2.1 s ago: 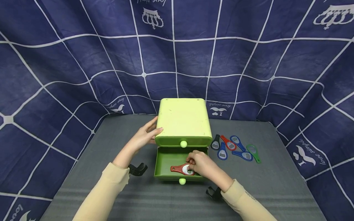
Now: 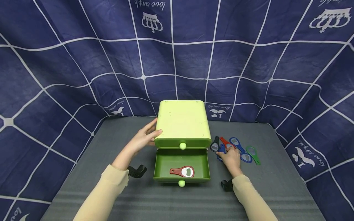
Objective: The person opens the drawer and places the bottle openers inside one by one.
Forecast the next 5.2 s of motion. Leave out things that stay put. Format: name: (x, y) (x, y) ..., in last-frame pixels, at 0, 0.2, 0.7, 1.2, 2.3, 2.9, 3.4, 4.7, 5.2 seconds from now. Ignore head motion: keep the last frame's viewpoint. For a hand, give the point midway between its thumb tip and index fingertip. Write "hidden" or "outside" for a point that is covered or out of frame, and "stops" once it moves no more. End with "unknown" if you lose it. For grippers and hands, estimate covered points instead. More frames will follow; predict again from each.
blue bottle opener: (221, 151) (221, 151) (221, 156) (220, 155) (188, 164) (181, 164) stops
right hand: (222, 154) (221, 155) (222, 157) (221, 156) (185, 163) (184, 165) (187, 164) (240, 156) (245, 158)

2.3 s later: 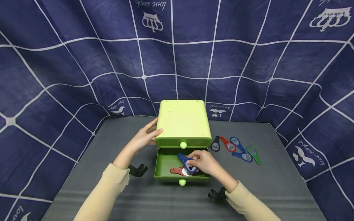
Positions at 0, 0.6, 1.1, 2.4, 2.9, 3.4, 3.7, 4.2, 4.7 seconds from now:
blue bottle opener: (188, 163) (182, 163) stops
blue bottle opener: (243, 157) (243, 157) (243, 157) (240, 154) (242, 155) (242, 158) (243, 160) (239, 164) (220, 160)
right hand: (185, 162) (184, 164) (187, 163) (240, 155) (245, 157) (246, 161) (246, 166) (242, 164) (221, 161)

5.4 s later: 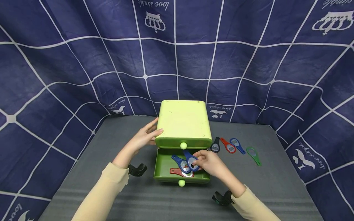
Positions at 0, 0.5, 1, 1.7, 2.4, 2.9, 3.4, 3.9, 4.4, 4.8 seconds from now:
green drawer with round knob: (182, 167) (182, 167) (182, 167) (182, 167) (182, 167) (182, 167) (183, 166) (183, 164) (183, 158) (183, 155)
right hand: (192, 161) (186, 163) (187, 164) (185, 166) (173, 204) (174, 193) (175, 187) (176, 181) (177, 168) (177, 161)

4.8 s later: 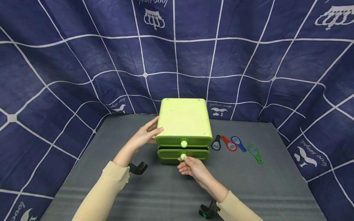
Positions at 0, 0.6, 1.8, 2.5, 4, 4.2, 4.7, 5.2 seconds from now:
green drawer with round knob: (170, 161) (170, 161) (170, 161) (183, 160) (183, 168) (183, 171) (182, 174) (183, 174)
right hand: (178, 159) (178, 157) (178, 158) (179, 166) (178, 182) (177, 188) (177, 196) (177, 200)

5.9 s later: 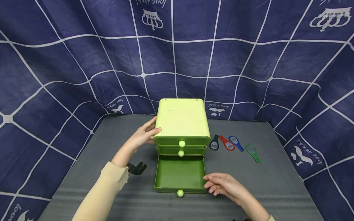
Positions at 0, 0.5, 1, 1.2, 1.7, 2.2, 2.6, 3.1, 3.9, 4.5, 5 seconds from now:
green bottle opener: (252, 152) (252, 152) (252, 152) (251, 153) (252, 153) (251, 154) (250, 154) (229, 154) (186, 176) (182, 180) (182, 179)
right hand: (204, 181) (244, 149) (259, 150) (260, 152) (260, 156) (255, 159) (255, 161) (232, 162) (189, 182) (185, 187) (183, 182)

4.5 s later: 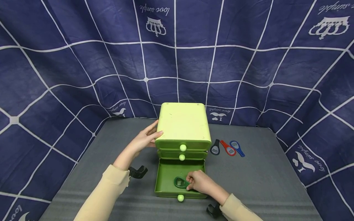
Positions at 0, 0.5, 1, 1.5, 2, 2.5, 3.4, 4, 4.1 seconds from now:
blue bottle opener: (237, 147) (237, 147) (237, 147) (237, 147) (237, 148) (236, 147) (237, 147) (215, 163) (210, 166)
right hand: (185, 191) (184, 185) (195, 172) (230, 153) (244, 153) (242, 154) (239, 157) (220, 171) (216, 174)

